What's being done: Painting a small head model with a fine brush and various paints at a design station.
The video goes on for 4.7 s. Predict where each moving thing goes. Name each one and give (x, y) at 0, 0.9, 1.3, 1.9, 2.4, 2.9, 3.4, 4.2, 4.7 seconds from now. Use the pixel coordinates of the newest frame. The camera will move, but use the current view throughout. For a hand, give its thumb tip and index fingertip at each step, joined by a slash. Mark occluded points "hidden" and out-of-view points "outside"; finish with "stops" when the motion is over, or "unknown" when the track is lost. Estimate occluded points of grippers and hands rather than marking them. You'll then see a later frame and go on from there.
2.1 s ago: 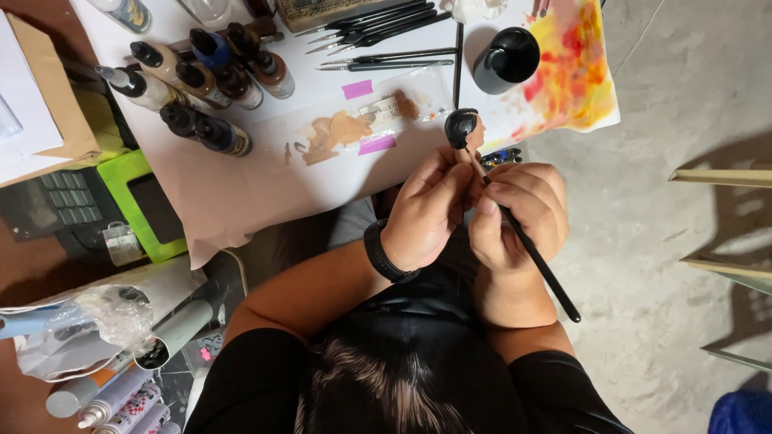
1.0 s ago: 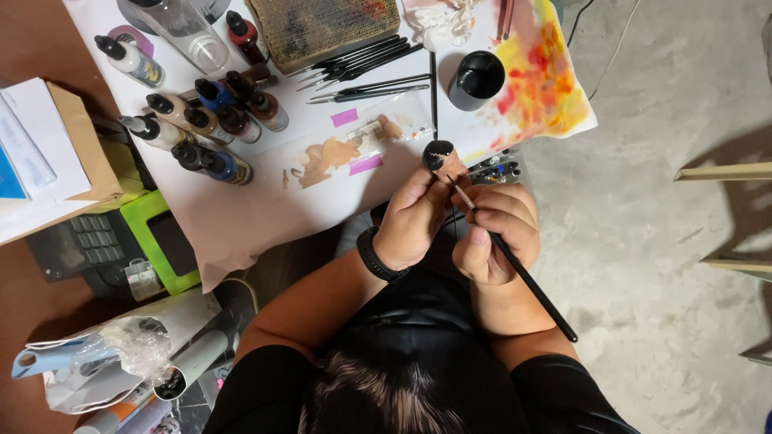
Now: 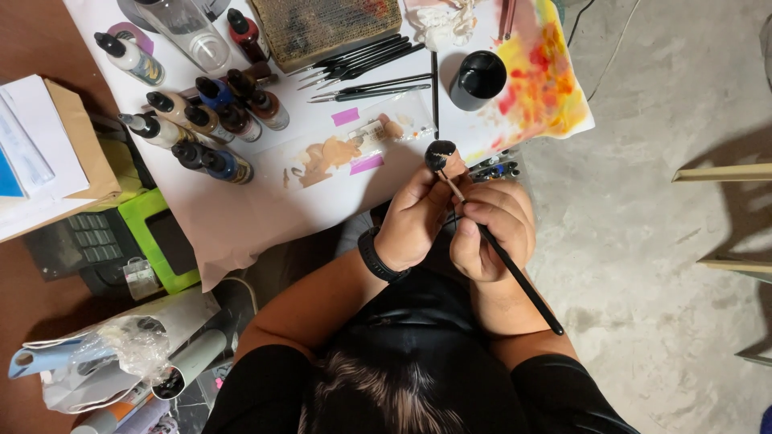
small head model with black hair: (444, 158) (445, 160) (443, 158) (443, 158) (444, 158) (445, 158) (446, 160) (459, 183) (469, 191)
fine paintbrush with black handle: (502, 252) (500, 252) (494, 252) (495, 255) (496, 255) (493, 255) (503, 254) (581, 264) (566, 314)
left hand: (445, 178)/(460, 174) (448, 179)/(464, 175) (447, 178)/(462, 175) (447, 177)/(461, 173) (448, 177)/(461, 167) (448, 175)/(460, 173) (451, 177)/(465, 171) (467, 201)/(482, 201) (471, 208)/(486, 202)
right hand: (466, 221)/(468, 209) (464, 219)/(468, 206) (461, 220)/(463, 208) (462, 226)/(463, 211) (462, 223)/(462, 209) (456, 221)/(459, 209) (467, 220)/(470, 207) (565, 269)/(545, 242) (546, 308)/(529, 266)

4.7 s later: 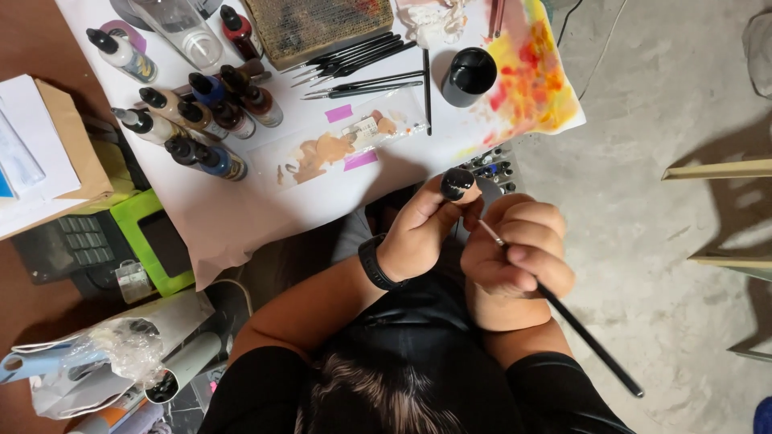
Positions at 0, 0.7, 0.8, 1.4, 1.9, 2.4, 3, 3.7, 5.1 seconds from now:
small head model with black hair: (460, 186) (461, 190) (461, 191) (460, 202) stops
fine paintbrush with black handle: (555, 303) (535, 308) (536, 308) (538, 327) (539, 325) stops
left hand: (462, 202)/(476, 197) (468, 205)/(482, 207) (469, 206)/(484, 208) (466, 208)/(478, 214) stops
right hand: (535, 297)/(519, 258) (507, 293)/(494, 252) (505, 293)/(492, 251) (516, 319)/(503, 280) (512, 312)/(504, 273) (512, 310)/(503, 273) (511, 311)/(500, 271) (517, 311)/(506, 270) (506, 305)/(500, 268)

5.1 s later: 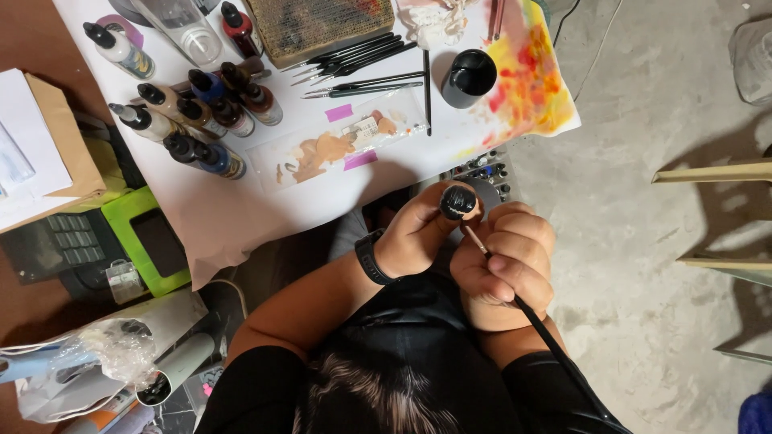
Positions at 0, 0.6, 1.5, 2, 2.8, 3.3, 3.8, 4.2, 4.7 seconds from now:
fine paintbrush with black handle: (536, 321) (592, 275) (576, 280) (578, 279) (581, 277) stops
right hand: (506, 305)/(499, 268) (569, 270)/(540, 241) (545, 264)/(517, 239) (547, 260)/(519, 238) (550, 257)/(522, 236) (556, 261)/(526, 240) (550, 261)/(522, 240) (552, 258)/(523, 238) (557, 260)/(528, 239)

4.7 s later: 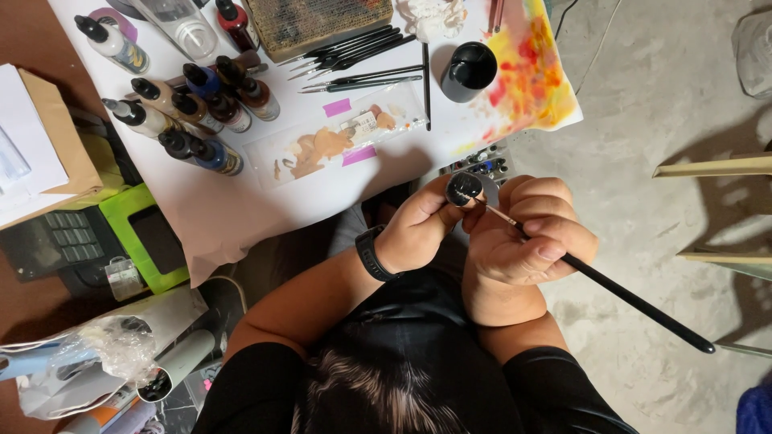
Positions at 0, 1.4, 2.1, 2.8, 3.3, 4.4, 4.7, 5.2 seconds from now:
small head model with black hair: (464, 190) (464, 191) (464, 191) (464, 192) (460, 187) (452, 161) (437, 152) (417, 132)
fine paintbrush with black handle: (591, 274) (593, 271) (592, 274) (591, 274) (604, 268) (607, 162) (530, 57) (504, 55)
left hand: (472, 201)/(480, 207) (473, 202)/(481, 208) (473, 203)/(481, 209) (475, 204)/(482, 210) (471, 200)/(484, 203) (444, 182)/(467, 178) (426, 174)/(454, 169) (409, 162)/(436, 159)
right hand: (563, 255)/(532, 234) (565, 252)/(533, 233) (563, 256)/(531, 235) (562, 257)/(532, 235) (593, 257)/(562, 234) (578, 138)/(576, 133) (500, 65)/(507, 52) (489, 75)/(498, 68)

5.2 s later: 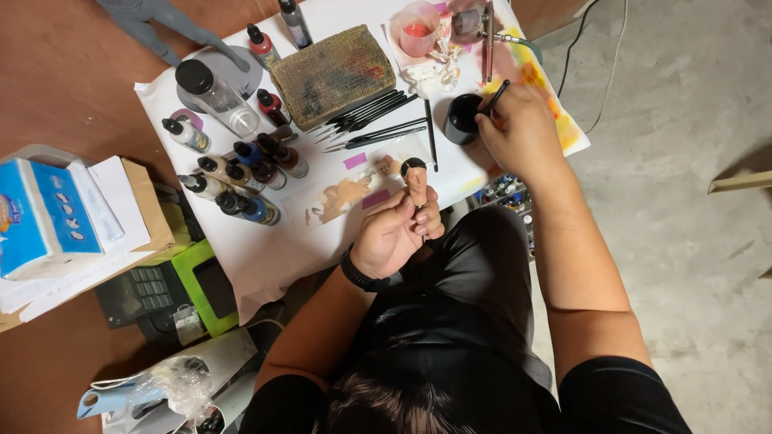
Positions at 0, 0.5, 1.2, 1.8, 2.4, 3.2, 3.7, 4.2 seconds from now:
small head model with black hair: (415, 175) (431, 186) (469, 234) (479, 231) (478, 236) (474, 220) stops
fine paintbrush with black handle: (492, 101) (595, 126) (598, 338) (593, 384) (567, 378) (558, 362) (558, 359) (559, 353)
left hand: (411, 201)/(434, 196) (427, 204)/(438, 205) (478, 234)/(484, 218) (498, 218)/(496, 204) (490, 224)/(492, 214) (486, 218)/(485, 206) stops
right hand: (481, 119)/(488, 113) (552, 111)/(555, 102) (554, 326)/(554, 311) (566, 364)/(565, 333) (530, 348)/(530, 323) (509, 315)/(511, 290) (506, 309)/(506, 288) (506, 303)/(504, 283)

